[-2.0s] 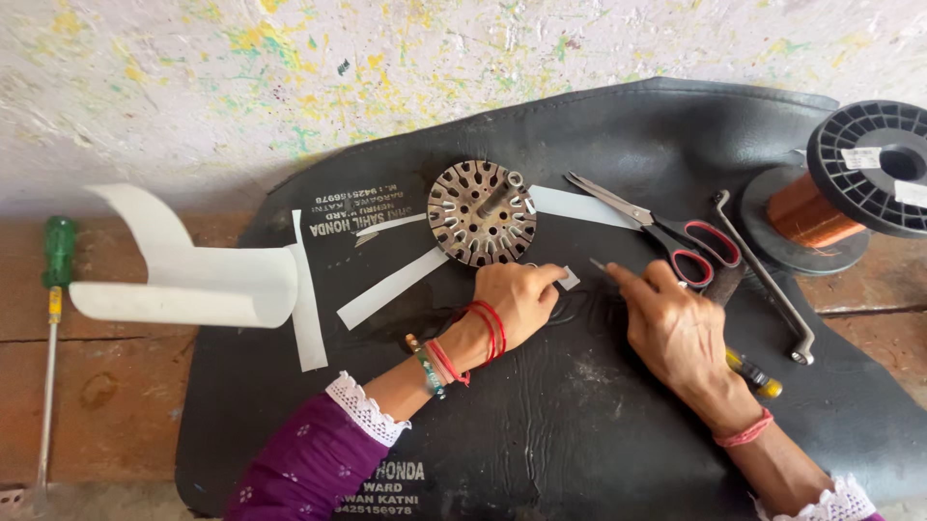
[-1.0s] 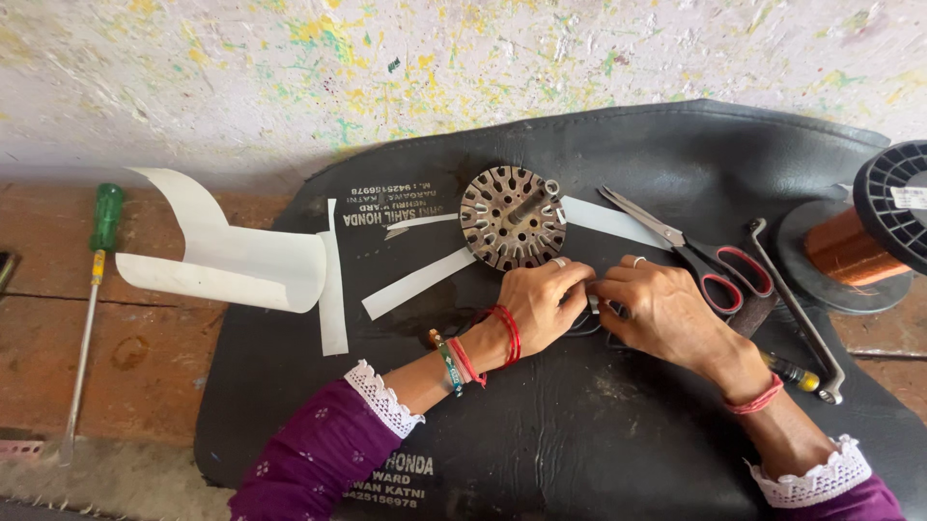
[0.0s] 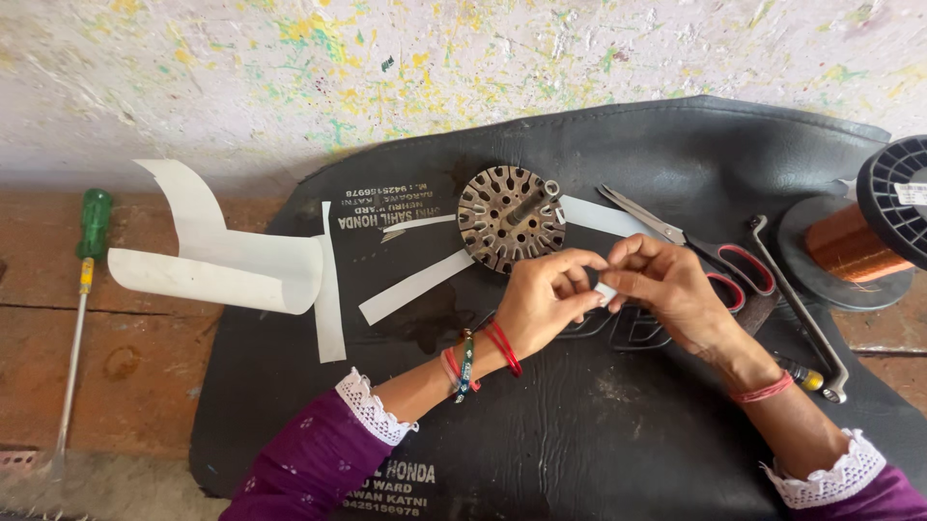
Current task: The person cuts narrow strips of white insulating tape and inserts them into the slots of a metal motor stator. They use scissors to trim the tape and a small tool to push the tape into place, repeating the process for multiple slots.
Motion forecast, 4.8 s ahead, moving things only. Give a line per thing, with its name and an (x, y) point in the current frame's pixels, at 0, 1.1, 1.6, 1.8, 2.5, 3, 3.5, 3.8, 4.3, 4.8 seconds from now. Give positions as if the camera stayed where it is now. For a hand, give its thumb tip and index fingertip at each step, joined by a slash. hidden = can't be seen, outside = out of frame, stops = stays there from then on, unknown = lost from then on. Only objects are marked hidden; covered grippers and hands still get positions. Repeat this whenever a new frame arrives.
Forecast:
small white insulation piece: (604, 292) (585, 274) (592, 268) (593, 269) (590, 269) (594, 278) (599, 278) (594, 277) stops
left hand: (598, 295)/(604, 266) (582, 275)/(579, 276) (589, 278)/(594, 259) (586, 275)/(593, 256) (577, 269)/(584, 249) (582, 282)/(594, 263) (591, 275)/(587, 259) (587, 268)/(591, 264) (583, 272)/(587, 263) (579, 269)/(580, 268)
right hand: (611, 279)/(609, 265) (589, 297)/(593, 264) (603, 280)/(603, 257) (603, 282)/(602, 255) (595, 288)/(596, 255) (600, 284)/(607, 269) (609, 277)/(612, 265) (608, 278)/(611, 267) (607, 271)/(606, 261) (597, 290)/(597, 268)

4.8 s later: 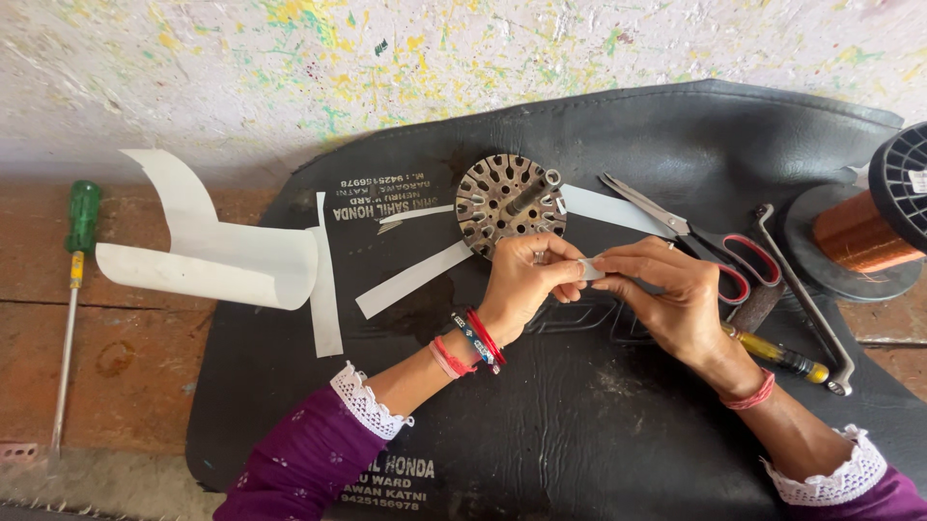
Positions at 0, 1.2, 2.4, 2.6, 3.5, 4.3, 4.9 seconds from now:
small white insulation piece: (591, 269) (596, 262) (599, 264) (600, 259) (595, 270) (601, 267) (611, 252)
left hand: (581, 263)/(582, 263) (593, 271)/(591, 261) (599, 284)/(594, 271) (592, 268)/(585, 241) (586, 270)/(591, 252) (594, 276)/(598, 257) (473, 164)/(448, 130)
right hand: (600, 285)/(600, 263) (607, 276)/(605, 263) (615, 277)/(610, 266) (619, 268)/(610, 254) (597, 287)/(598, 255) (605, 279)/(612, 268) (609, 258)/(605, 238)

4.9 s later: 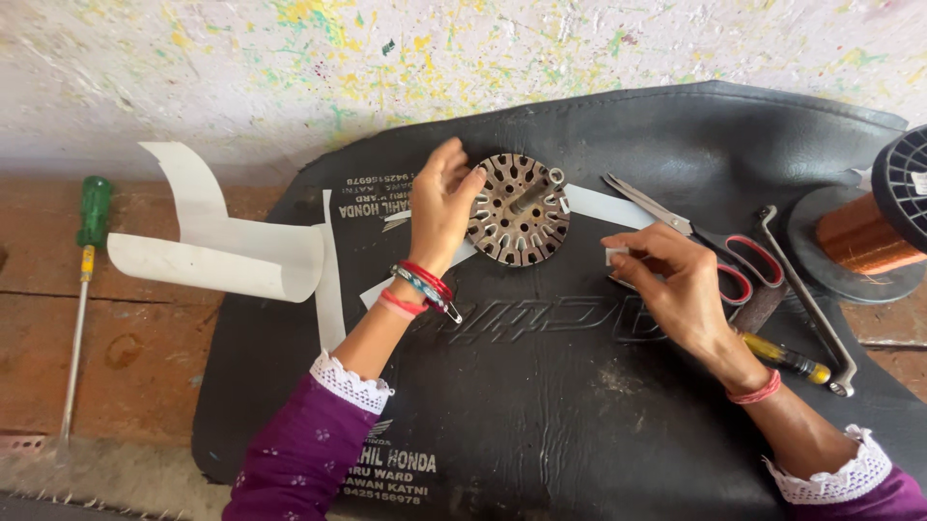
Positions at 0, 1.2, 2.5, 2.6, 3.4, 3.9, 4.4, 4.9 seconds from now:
round slotted metal motor stator: (516, 208) (572, 234) (547, 202) stops
small white insulation piece: (616, 256) (602, 228) (570, 229) (562, 214) (556, 197) stops
left hand: (480, 168)/(456, 135) (528, 209)/(534, 200) (534, 189)/(542, 172) (540, 195)/(551, 175) stops
right hand: (614, 262)/(609, 242) (591, 242)/(598, 209) (575, 238)/(583, 227) (567, 221)/(573, 207) (565, 195)/(567, 178) (562, 197)/(568, 190) (552, 212)/(562, 196) (560, 208)/(569, 190)

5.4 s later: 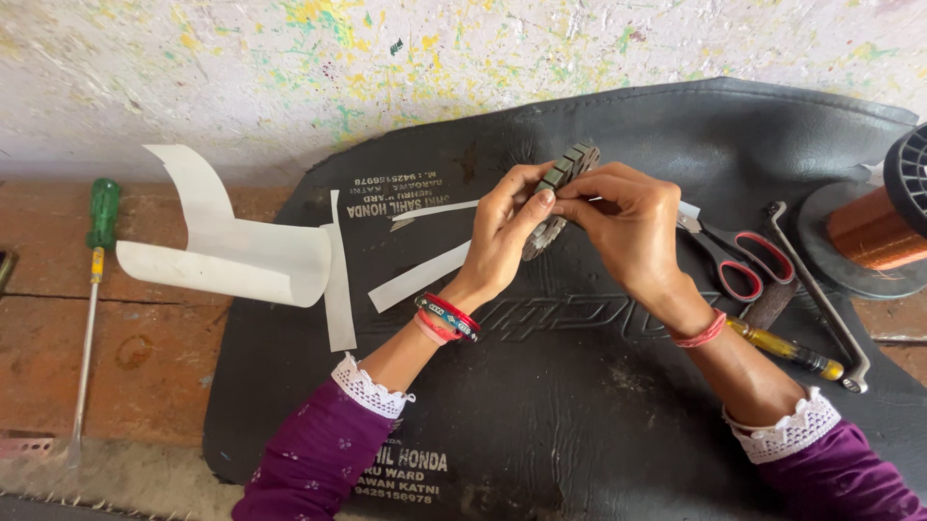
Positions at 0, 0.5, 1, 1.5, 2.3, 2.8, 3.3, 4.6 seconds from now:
small white insulation piece: (556, 197) (561, 174) (551, 178) (550, 179) (562, 184) (560, 189) hidden hidden
left hand: (548, 194)/(561, 173) (550, 166)/(561, 148) (547, 163)/(555, 147) (546, 169)/(552, 152) (560, 182)/(551, 163) (558, 195)/(544, 146) (535, 188)/(536, 165) (545, 178)/(538, 166)
right hand: (559, 201)/(566, 189) (573, 183)/(579, 113) (556, 182)/(577, 131) (556, 179)/(578, 131) (570, 186)/(574, 128) (574, 191)/(586, 118) (600, 185)/(604, 138) (604, 188)/(605, 149)

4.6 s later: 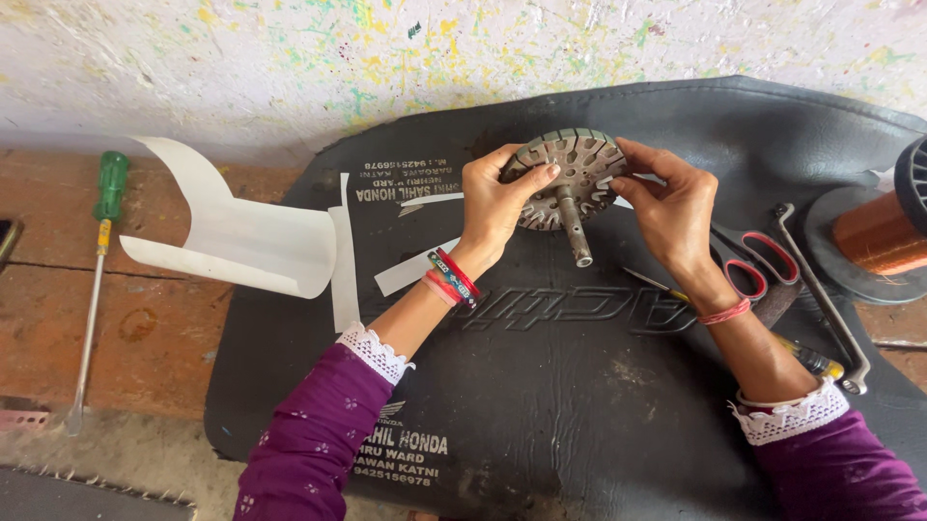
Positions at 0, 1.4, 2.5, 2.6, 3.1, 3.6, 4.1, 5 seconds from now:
round slotted metal motor stator: (562, 181) (554, 187) (557, 189) (557, 189) (552, 186) (555, 184) (578, 191) (561, 185)
small white insulation piece: hidden hidden hidden hidden hidden hidden (599, 162) (615, 187)
left hand: (557, 171)/(550, 158) (506, 187)/(514, 159) (468, 230)/(470, 225) (487, 227)/(474, 219) (526, 138)/(528, 134) (536, 147)/(540, 131) (580, 159)/(587, 130) (543, 139)/(545, 122)
right hand: (615, 183)/(618, 143) (607, 194)/(610, 156) (640, 180)/(638, 164) (638, 175)/(638, 163) (624, 180)/(618, 165) (623, 171)/(620, 160) (607, 176)/(615, 153) (625, 164)/(626, 170)

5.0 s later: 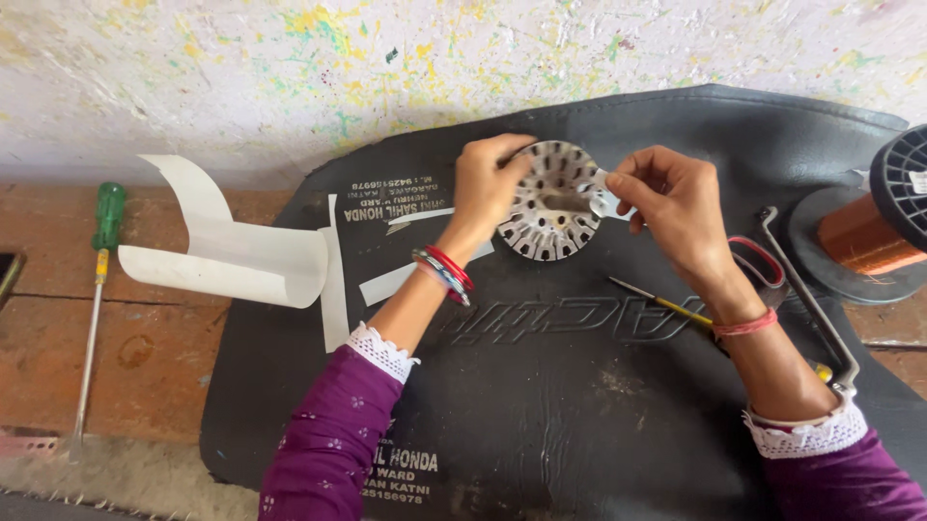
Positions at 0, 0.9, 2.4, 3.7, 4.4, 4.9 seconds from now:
small white insulation piece: (604, 201) (585, 196) (614, 177) (613, 185) (618, 179) (618, 194)
left hand: (531, 156)/(533, 140) (580, 179)/(582, 172) (606, 186)/(612, 180) (610, 182)/(616, 178) (610, 185)/(606, 184) (613, 189)/(605, 192)
right hand: (612, 178)/(613, 184) (618, 193)/(609, 198) (618, 186)/(624, 180) (621, 185)/(631, 161) (619, 188)/(622, 177) (621, 193)/(621, 194)

